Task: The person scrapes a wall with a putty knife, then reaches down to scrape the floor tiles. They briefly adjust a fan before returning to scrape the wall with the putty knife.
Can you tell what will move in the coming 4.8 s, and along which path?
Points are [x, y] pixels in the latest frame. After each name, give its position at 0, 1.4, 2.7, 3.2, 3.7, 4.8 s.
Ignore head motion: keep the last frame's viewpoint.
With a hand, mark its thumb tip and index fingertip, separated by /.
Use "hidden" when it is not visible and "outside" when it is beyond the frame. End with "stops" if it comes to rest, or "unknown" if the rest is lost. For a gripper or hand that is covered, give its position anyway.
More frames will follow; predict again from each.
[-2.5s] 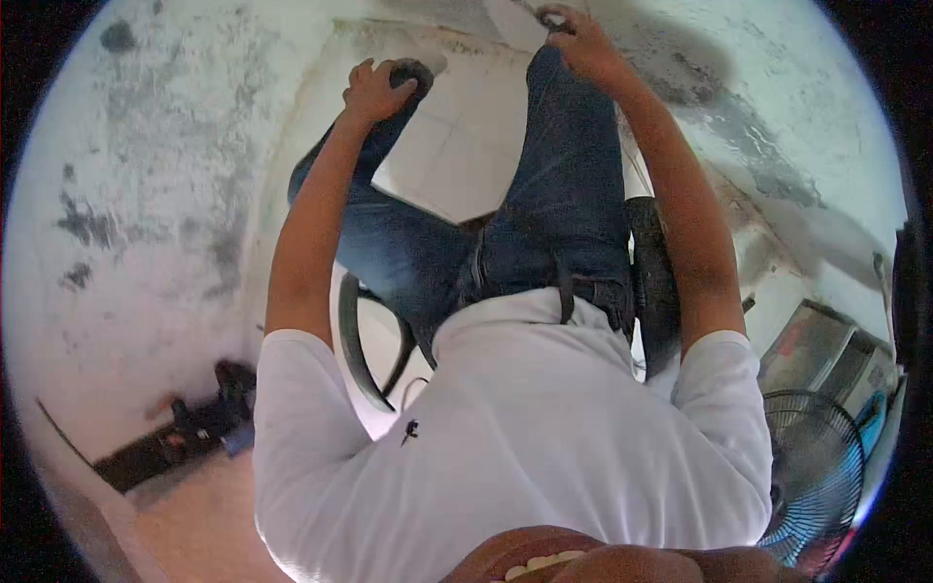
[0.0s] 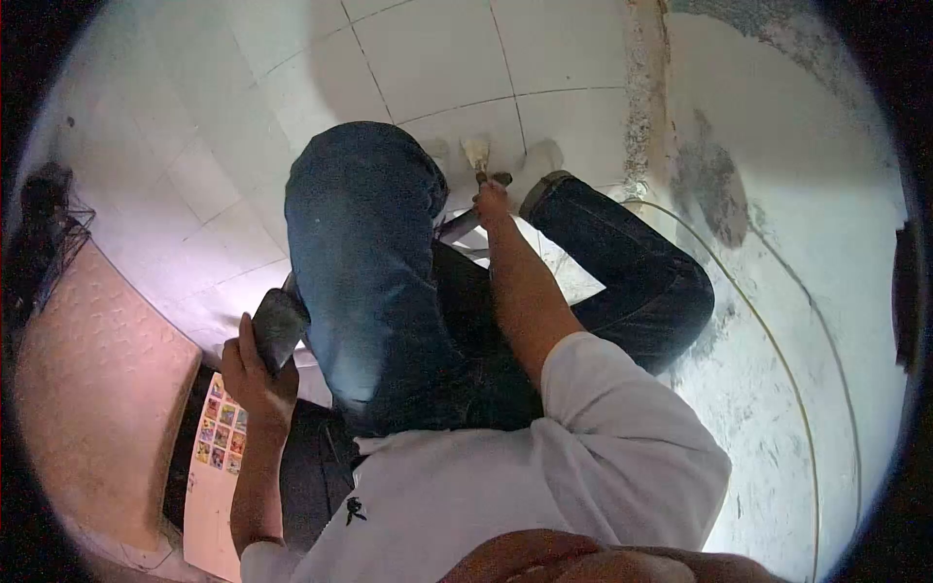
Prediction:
putty knife with black handle: [480, 166] [443, 8] [392, 4] [485, 132] [498, 46] hidden
black swivel office chair: [459, 321] [449, 290] [439, 285] [451, 268] [465, 275] hidden
left hand: [277, 346]/[244, 313] [283, 338]/[241, 288] [285, 341]/[239, 292] [281, 325]/[235, 286] [272, 321]/[227, 278] unknown
right hand: [472, 185]/[471, 189] [436, 31]/[434, 36] [390, 25]/[402, 30] [479, 162]/[481, 157] [502, 70]/[502, 80] unknown

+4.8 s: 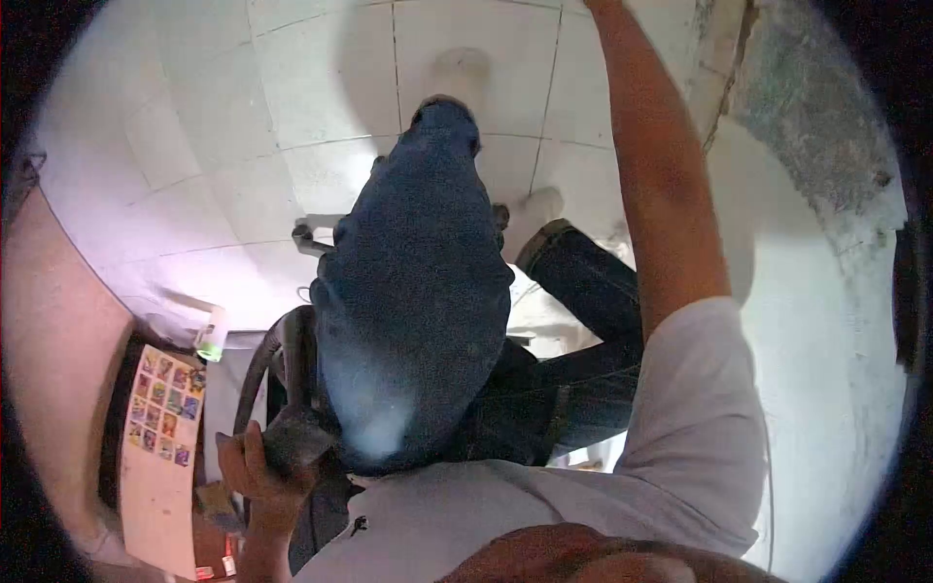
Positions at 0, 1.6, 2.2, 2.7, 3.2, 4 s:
putty knife with black handle: hidden outside outside [503, 17] [521, 27] [590, 17]
black swivel office chair: hidden [280, 349] [286, 356] [282, 353] [499, 357] [509, 354]

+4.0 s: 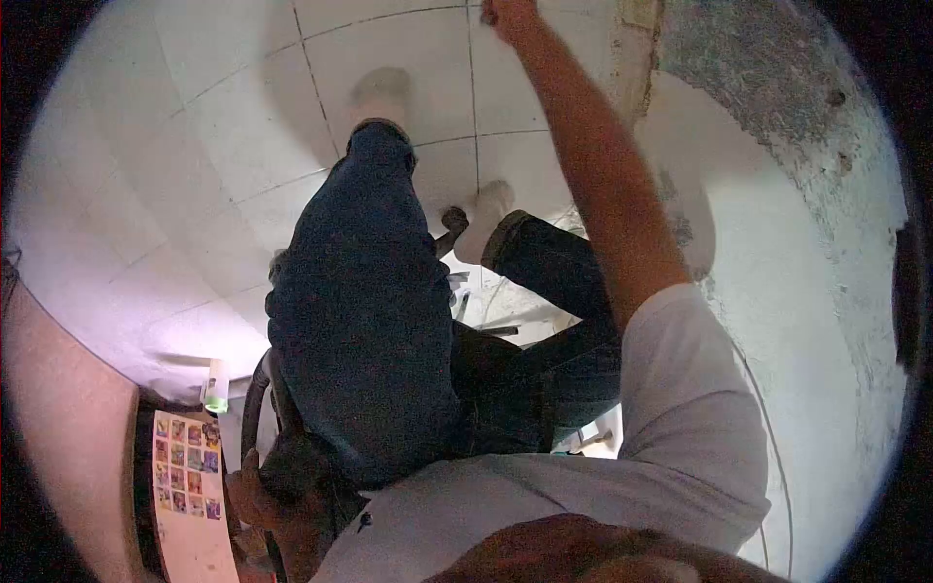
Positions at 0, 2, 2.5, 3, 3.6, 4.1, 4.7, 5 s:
putty knife with black handle: [487, 10] hidden [450, 178] [590, 80] [579, 74] [579, 30] [741, 128] [799, 317]
black swivel office chair: [469, 357] [494, 367] [484, 362] [485, 357] [495, 359] [482, 355] [443, 313] [440, 277]
left hand: [313, 471]/[253, 451] [341, 489]/[270, 460] [308, 473]/[256, 456] [332, 483]/[270, 465] [300, 466]/[281, 465] [324, 485]/[260, 461] [235, 477]/[190, 469] [231, 443]/[187, 413]
right hand: outside [502, 22]/[494, 35] [452, 183]/[447, 195] [547, 92]/[547, 97] [542, 90]/[547, 95] [561, 40]/[564, 49] [732, 148]/[710, 151] [778, 326]/[763, 316]

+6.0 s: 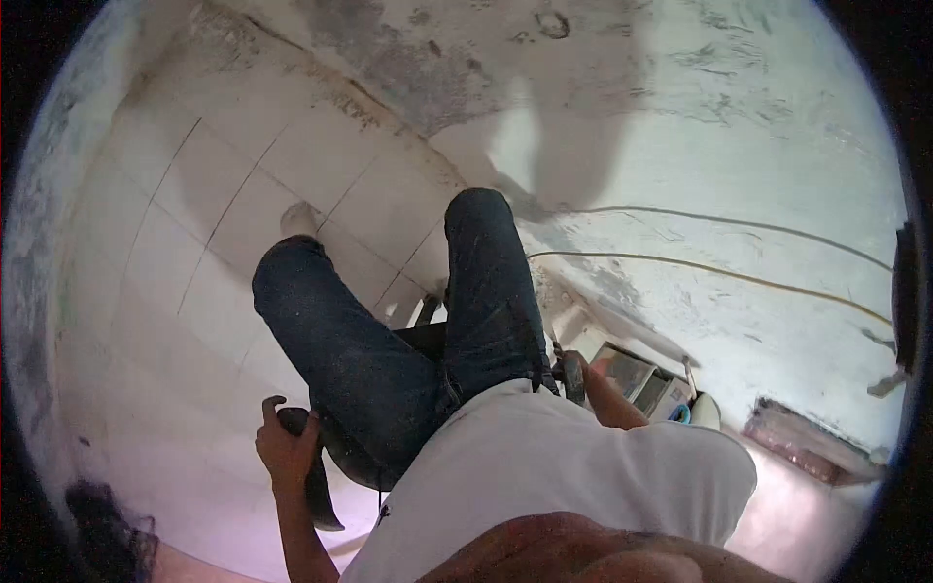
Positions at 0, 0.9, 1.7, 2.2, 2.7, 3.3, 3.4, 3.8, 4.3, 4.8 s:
putty knife with black handle: [554, 301] [583, 360] [581, 366] [609, 331] [713, 240] [596, 307] [599, 319] [542, 280] [500, 244] [479, 250]
black swivel office chair: [421, 347] [414, 357] [400, 295] [395, 277] stops
left hand: [314, 418]/[284, 402] [339, 413]/[319, 420] [322, 272]/[275, 248] [295, 295]/[274, 244] [452, 214]/[462, 186] [590, 318]/[612, 292] [590, 336]/[611, 314] [545, 289]/[544, 274] [509, 246]/[498, 233] [486, 252]/[484, 238]
right hand: [554, 345]/[557, 356] [575, 382]/[576, 377] [569, 381]/[561, 384] [597, 361]/[600, 359] [750, 287]/[747, 269] [590, 319]/[602, 309] [590, 338]/[602, 327] [586, 414]/[582, 408] [560, 446]/[557, 444] [570, 421]/[566, 430]

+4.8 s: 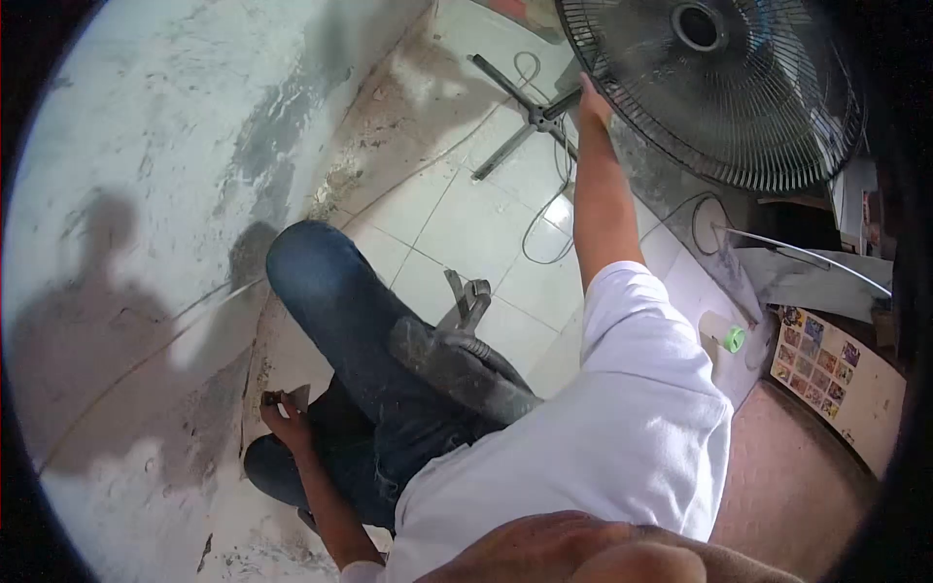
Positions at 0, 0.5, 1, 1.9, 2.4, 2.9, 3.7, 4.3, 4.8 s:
putty knife with black handle: [286, 399] [298, 395] [299, 391] [262, 430] [241, 530] [129, 569] hidden [134, 582] [130, 582]
left hand: [284, 394]/[276, 393] [297, 391]/[292, 391] [297, 389]/[293, 387] [265, 427]/[253, 426] [255, 524]/[237, 520] [274, 485]/[274, 482] [275, 459]/[274, 455] stops
right hand: [578, 79]/[598, 82] [596, 79]/[607, 77] [590, 80]/[601, 68] [346, 191]/[345, 182] [249, 536]/[228, 541] unknown

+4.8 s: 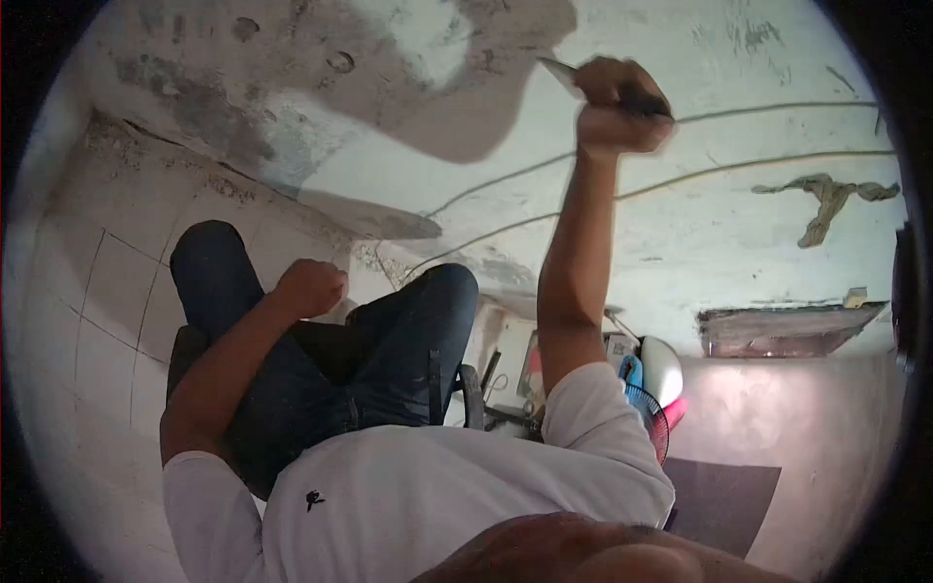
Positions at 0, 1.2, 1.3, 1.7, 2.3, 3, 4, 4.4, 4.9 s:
putty knife with black handle: [595, 87] [642, 111] [598, 82] [586, 95] [603, 112] [531, 84] [554, 90] [445, 164] [359, 295]
left hand: [339, 290]/[332, 289] [335, 337]/[332, 327] [331, 336]/[327, 326] [330, 342]/[325, 326] [320, 335]/[314, 318] [320, 338]/[313, 319] [322, 338]/[315, 318] [322, 338]/[315, 318] [309, 349]/[305, 340]
right hand: [690, 131]/[616, 101] [727, 151]/[634, 101] [672, 92]/[592, 79] [691, 146]/[601, 103] [669, 121]/[600, 111] [604, 76]/[556, 92] [630, 103]/[590, 108] [451, 148]/[444, 166] [336, 275]/[349, 285]

